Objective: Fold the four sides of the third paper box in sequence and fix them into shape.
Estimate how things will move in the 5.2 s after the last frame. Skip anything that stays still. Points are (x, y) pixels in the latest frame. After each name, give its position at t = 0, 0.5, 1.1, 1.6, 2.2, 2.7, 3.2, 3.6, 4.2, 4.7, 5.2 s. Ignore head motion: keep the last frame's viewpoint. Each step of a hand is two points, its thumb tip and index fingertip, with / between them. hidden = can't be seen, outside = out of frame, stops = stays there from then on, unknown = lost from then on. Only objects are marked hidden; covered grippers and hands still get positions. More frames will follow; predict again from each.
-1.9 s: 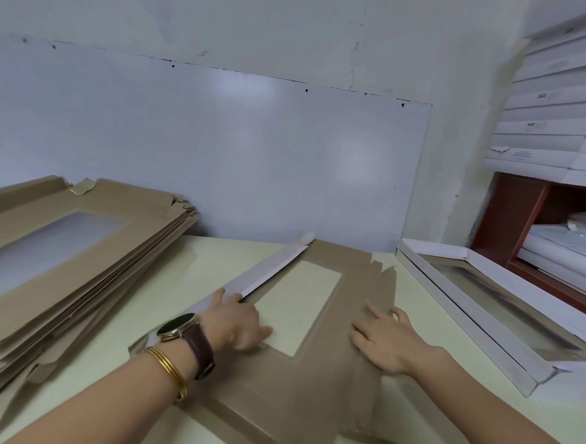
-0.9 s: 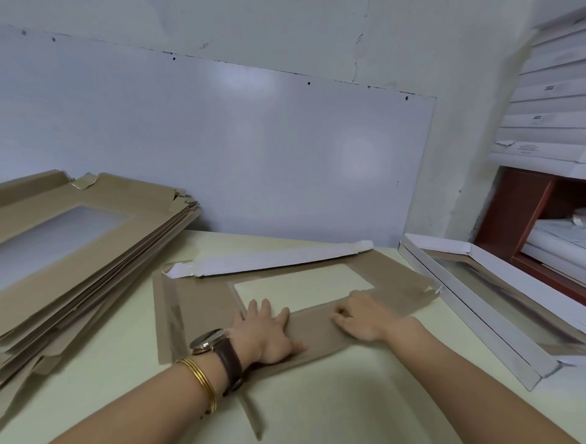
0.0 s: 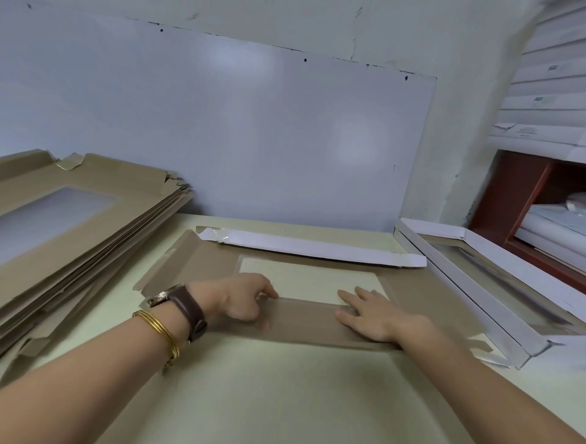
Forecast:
left hand: (274, 326)/(282, 293) (253, 347)/(287, 320) (280, 317)/(272, 318) (278, 301)/(280, 272) (293, 320)/(299, 290) (275, 312)/(268, 285) (246, 308)/(234, 279) (244, 303)/(231, 277) (237, 296)/(236, 283) (239, 304)/(242, 278) (242, 301)/(226, 310)
right hand: (335, 311)/(337, 290) (337, 319)/(340, 318) (369, 333)/(363, 325) (356, 319)/(352, 286) (279, 322)/(294, 292) (309, 325)/(321, 297) (385, 324)/(393, 301) (383, 320)/(391, 295) (386, 313)/(384, 292) (391, 314)/(392, 313) (397, 313)/(422, 330)

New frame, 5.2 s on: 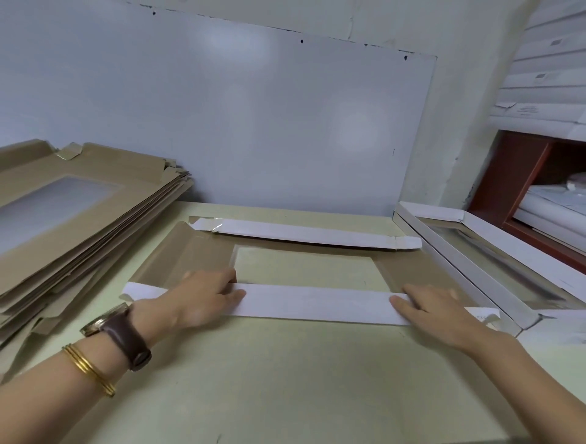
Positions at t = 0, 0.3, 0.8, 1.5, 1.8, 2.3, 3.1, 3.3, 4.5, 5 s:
left hand: (242, 283)/(227, 292) (240, 301)/(257, 277) (303, 324)/(307, 287) (250, 316)/(251, 282) (224, 309)/(233, 280) (209, 301)/(217, 275) (196, 302)/(223, 283) (253, 318)/(254, 299) (246, 293)/(276, 271) (287, 302)/(292, 273)
right hand: (394, 293)/(417, 308) (385, 307)/(376, 281) (290, 319)/(305, 286) (375, 317)/(380, 291) (402, 315)/(396, 292) (420, 316)/(413, 293) (412, 322)/(399, 289) (371, 329)/(366, 300) (351, 293)/(336, 275) (275, 300)/(286, 275)

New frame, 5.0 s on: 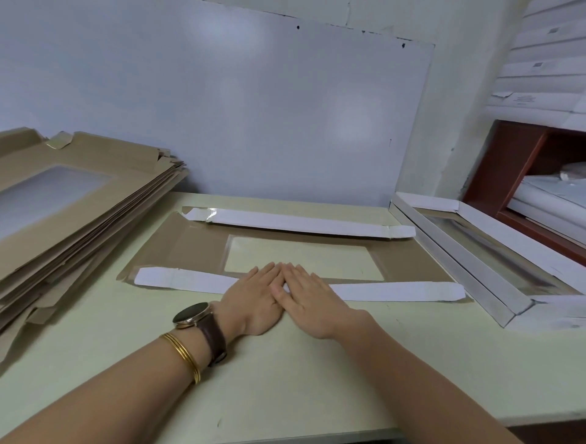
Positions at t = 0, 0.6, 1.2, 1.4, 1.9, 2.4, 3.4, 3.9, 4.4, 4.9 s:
flat brown and white cardboard box blank with window: (300, 258) (301, 257) (302, 259) (302, 258) (301, 257) (304, 254) (318, 248) (308, 248) (304, 249) (302, 249)
left hand: (286, 290)/(291, 262) (245, 283)/(234, 258) (206, 277)/(208, 256) (207, 277)/(208, 255) (221, 268)/(219, 246) (307, 296)/(303, 271) (298, 279)/(303, 281) (279, 286)/(289, 276) (263, 288)/(275, 272) (259, 283)/(267, 283)
right hand: (274, 288)/(284, 264) (370, 291)/(374, 271) (405, 291)/(409, 272) (404, 293)/(407, 272) (397, 293)/(403, 283) (360, 300)/(382, 318) (314, 278)/(331, 295) (323, 282)/(319, 269) (361, 290)/(357, 275) (349, 306)/(347, 280)

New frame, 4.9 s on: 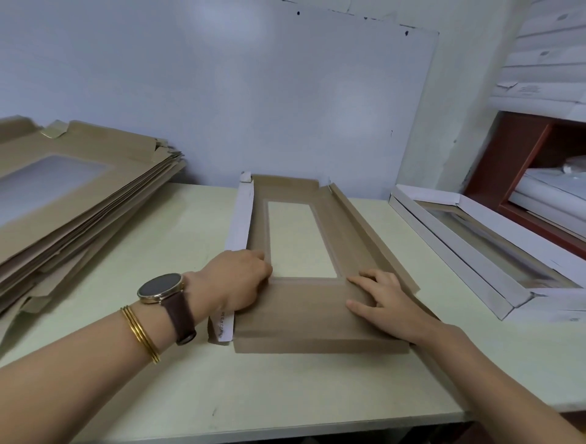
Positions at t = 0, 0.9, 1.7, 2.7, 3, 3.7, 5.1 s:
left hand: (257, 275)/(265, 275) (234, 333)/(268, 289) (241, 330)/(268, 278) (257, 264)/(250, 272) (257, 269)/(274, 248) (306, 288)/(280, 257) (268, 269)/(274, 254)
right hand: (347, 298)/(345, 272) (395, 318)/(361, 296) (406, 330)/(359, 289) (370, 278)/(375, 281) (371, 282)/(350, 261) (318, 288)/(328, 266) (375, 283)/(370, 265)

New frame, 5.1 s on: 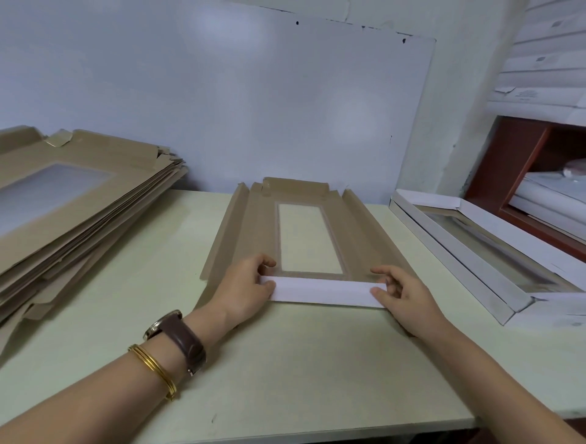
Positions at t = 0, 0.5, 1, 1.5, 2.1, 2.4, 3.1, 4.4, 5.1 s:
left hand: (268, 275)/(274, 260) (310, 305)/(316, 273) (304, 316)/(285, 276) (296, 314)/(275, 280) (293, 293)/(285, 296) (275, 288)/(279, 295) (302, 289)/(309, 267) (279, 286)/(262, 260) (274, 282)/(263, 259)
right hand: (374, 288)/(369, 270) (318, 310)/(318, 283) (341, 320)/(348, 284) (357, 322)/(358, 287) (364, 301)/(360, 306) (361, 293)/(376, 310) (296, 293)/(305, 270) (357, 286)/(365, 264) (368, 286)/(372, 265)

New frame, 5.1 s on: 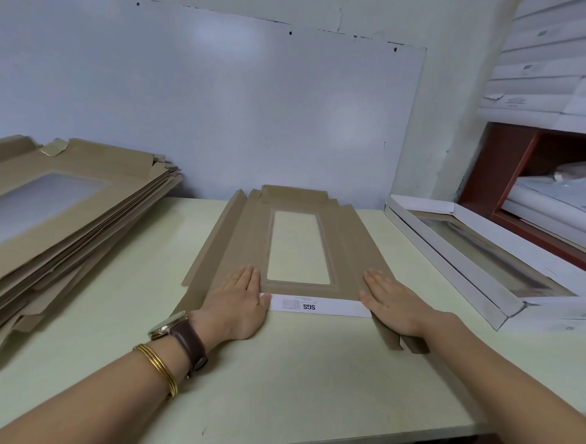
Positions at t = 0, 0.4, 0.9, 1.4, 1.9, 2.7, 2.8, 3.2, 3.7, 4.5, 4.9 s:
flat brown and white cardboard box blank with window: (298, 246) (299, 250) (294, 250) (285, 254) (292, 256) (303, 280) (303, 281) (301, 277) (305, 259) (294, 242) (296, 242)
left hand: (268, 290)/(257, 266) (260, 290)/(277, 280) (306, 283)/(296, 296) (279, 285)/(259, 288) (270, 293)/(259, 267) (221, 297)/(248, 270) (218, 295)/(247, 270) (217, 270)/(229, 251) (288, 305)/(285, 292) (284, 286)/(281, 266) (284, 288)/(277, 274)
right hand: (362, 292)/(366, 271) (346, 297)/(359, 285) (306, 316)/(316, 311) (255, 324)/(276, 331) (313, 273)/(306, 275) (356, 300)/(354, 269) (357, 308)/(354, 271) (348, 314)/(358, 277) (305, 284)/(350, 281) (322, 273)/(326, 274) (337, 331)/(323, 287)

